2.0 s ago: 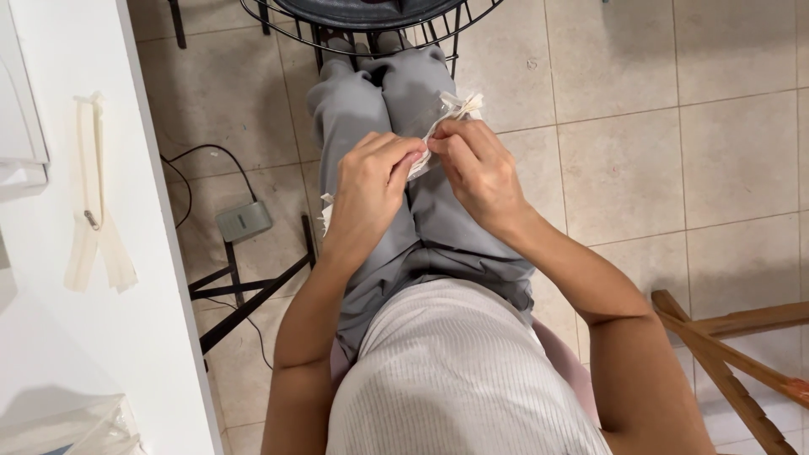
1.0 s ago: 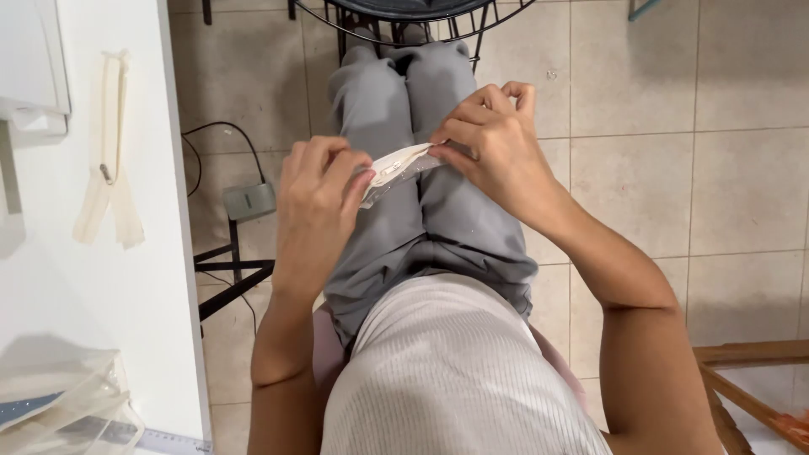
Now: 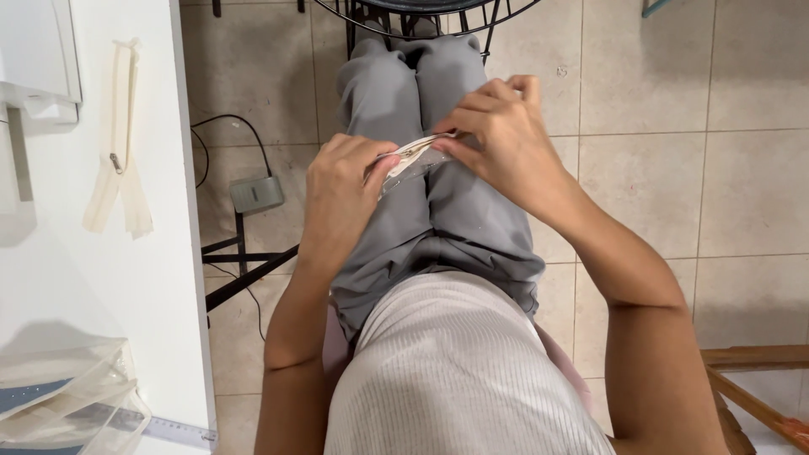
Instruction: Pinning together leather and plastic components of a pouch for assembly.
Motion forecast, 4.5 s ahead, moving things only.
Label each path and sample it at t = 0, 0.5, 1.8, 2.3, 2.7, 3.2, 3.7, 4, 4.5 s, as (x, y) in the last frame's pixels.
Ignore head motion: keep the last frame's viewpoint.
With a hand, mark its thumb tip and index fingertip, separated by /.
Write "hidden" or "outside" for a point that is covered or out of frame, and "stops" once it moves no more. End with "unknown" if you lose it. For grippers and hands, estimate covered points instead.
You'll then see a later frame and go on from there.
clear plastic pouch with grey panel and cream zipper: (416, 157) (417, 156) (419, 158) (420, 152) (452, 125) (441, 115) (431, 114) (434, 109) (438, 110)
left hand: (396, 158)/(395, 156) (354, 162)/(345, 166) (378, 155)/(371, 117) (390, 140)/(396, 135) (380, 139)/(382, 133) (377, 138)/(380, 139) (371, 135)/(372, 138) (375, 136)/(375, 136) (376, 137)/(378, 132)
right hand: (433, 148)/(438, 134) (412, 148)/(413, 144) (411, 141)/(415, 136) (414, 130)/(416, 125) unknown

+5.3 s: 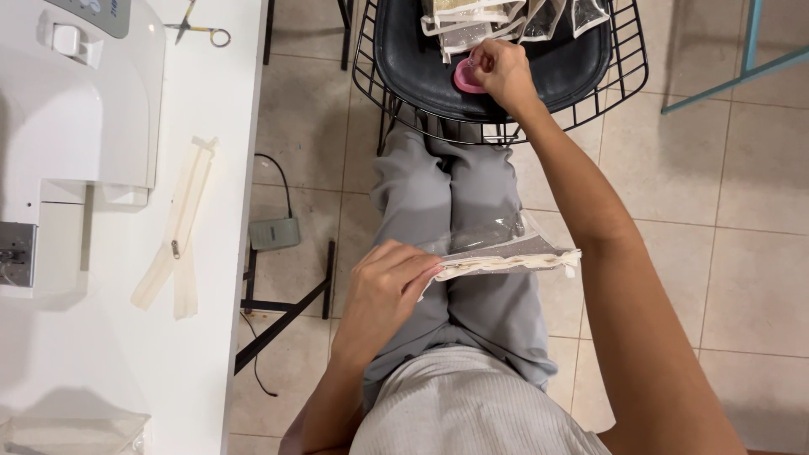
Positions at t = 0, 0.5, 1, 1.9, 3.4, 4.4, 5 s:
clear plastic pouch with grey panel and cream zipper: (501, 257) (500, 256) (497, 251) (487, 291) (515, 291) (527, 287) (520, 292)
left hand: (439, 267)/(441, 263) (437, 267)/(441, 263) (437, 265)/(440, 260) (438, 283)/(440, 280) (452, 294)/(455, 295) (464, 307)/(465, 307) (463, 309)/(471, 309)
right hand: (478, 69)/(477, 68) (476, 65)/(480, 64) (484, 63)/(475, 51) (512, 294)/(520, 279) (489, 293)/(483, 305) (485, 295)/(486, 305) (481, 308)/(480, 313)

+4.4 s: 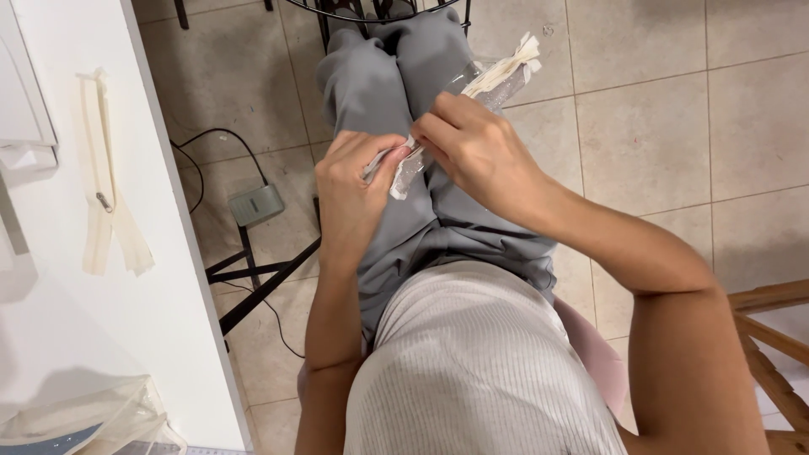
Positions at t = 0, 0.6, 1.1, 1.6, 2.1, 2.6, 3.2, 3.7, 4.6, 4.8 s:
clear plastic pouch with grey panel and cream zipper: (465, 104) (461, 113) (443, 146) (446, 148) (451, 142) (439, 145) (431, 138) (432, 144) (446, 159) (445, 168)
left hand: (406, 146)/(407, 146) (405, 149)/(415, 148) (377, 189)/(355, 176) (372, 175)/(368, 181) (371, 163)/(361, 172) (368, 172)/(339, 188) (354, 168)/(329, 179) (356, 166)/(333, 180) (358, 183)/(336, 198) (357, 185)/(336, 200)
right hand: (427, 130)/(430, 140) (425, 143)/(428, 154) (407, 160)/(414, 146) (396, 167)/(401, 155) (393, 158)/(394, 148) outside outside outside outside outside

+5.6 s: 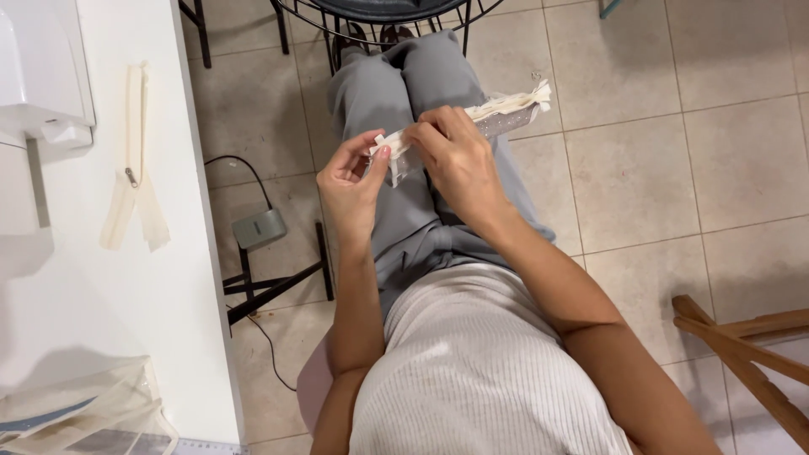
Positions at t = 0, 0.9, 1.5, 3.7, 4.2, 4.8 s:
clear plastic pouch with grey panel and cream zipper: (470, 124) (472, 116) (470, 104) hidden hidden hidden
clear plastic pouch with blue panel: (53, 404) (53, 404) (53, 404) (53, 404) (68, 325) (412, 171)
left hand: (392, 149)/(381, 134) (399, 150)/(396, 141) (400, 147)/(400, 134) outside outside (340, 168)/(290, 142)

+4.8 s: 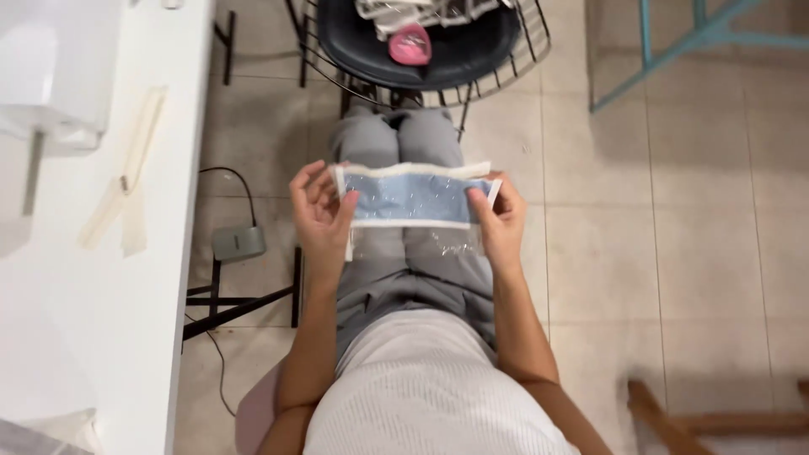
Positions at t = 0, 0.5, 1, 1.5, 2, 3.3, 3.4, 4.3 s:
clear plastic pouch with blue panel: (415, 206) (444, 205) (444, 194) (401, 184) (394, 191) (414, 210) (417, 209) (435, 203)
left hand: (354, 192)/(317, 165) (366, 205)/(353, 194) (356, 195)/(356, 206) (323, 192)/(326, 210) (306, 226)/(311, 234) (341, 219)/(356, 214) (341, 217)/(355, 206) (356, 208)/(357, 174)
right hand: (467, 191)/(474, 192) (496, 210)/(503, 213) (508, 199)/(515, 216) (483, 202)/(475, 209) (464, 199)/(455, 208) (399, 204)/(397, 195) (398, 202)/(401, 207) (357, 210)/(364, 209)

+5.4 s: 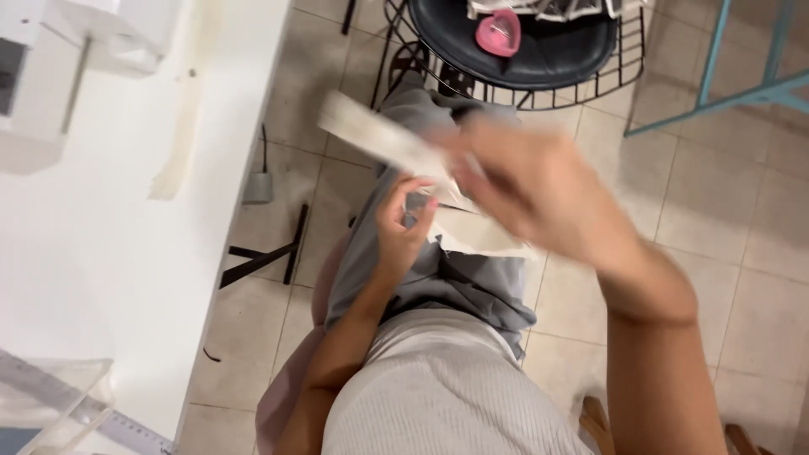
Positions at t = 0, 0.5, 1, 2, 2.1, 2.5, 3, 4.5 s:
clear plastic pouch with blue panel: (470, 227) (474, 223) (474, 228) (494, 237) (489, 236) (505, 239) (488, 233) (513, 219)
cream zipper: (411, 152) (471, 190) (472, 194) (507, 210) (508, 207) (509, 209) (507, 204) (521, 202)
left hand: (434, 199)/(434, 182) (436, 196)/(435, 182) (436, 187)/(424, 182) (428, 180)/(422, 175) (429, 180)/(422, 174) (446, 184)/(440, 176) (450, 186)/(444, 180) (462, 184)/(462, 185)
right hand: (443, 165)/(413, 146) (472, 195)/(475, 196) (470, 195)/(474, 195) (564, 232)/(568, 225) (566, 228)/(567, 225) (560, 221)/(577, 205) (472, 189)/(484, 191) (493, 53)/(494, 55)

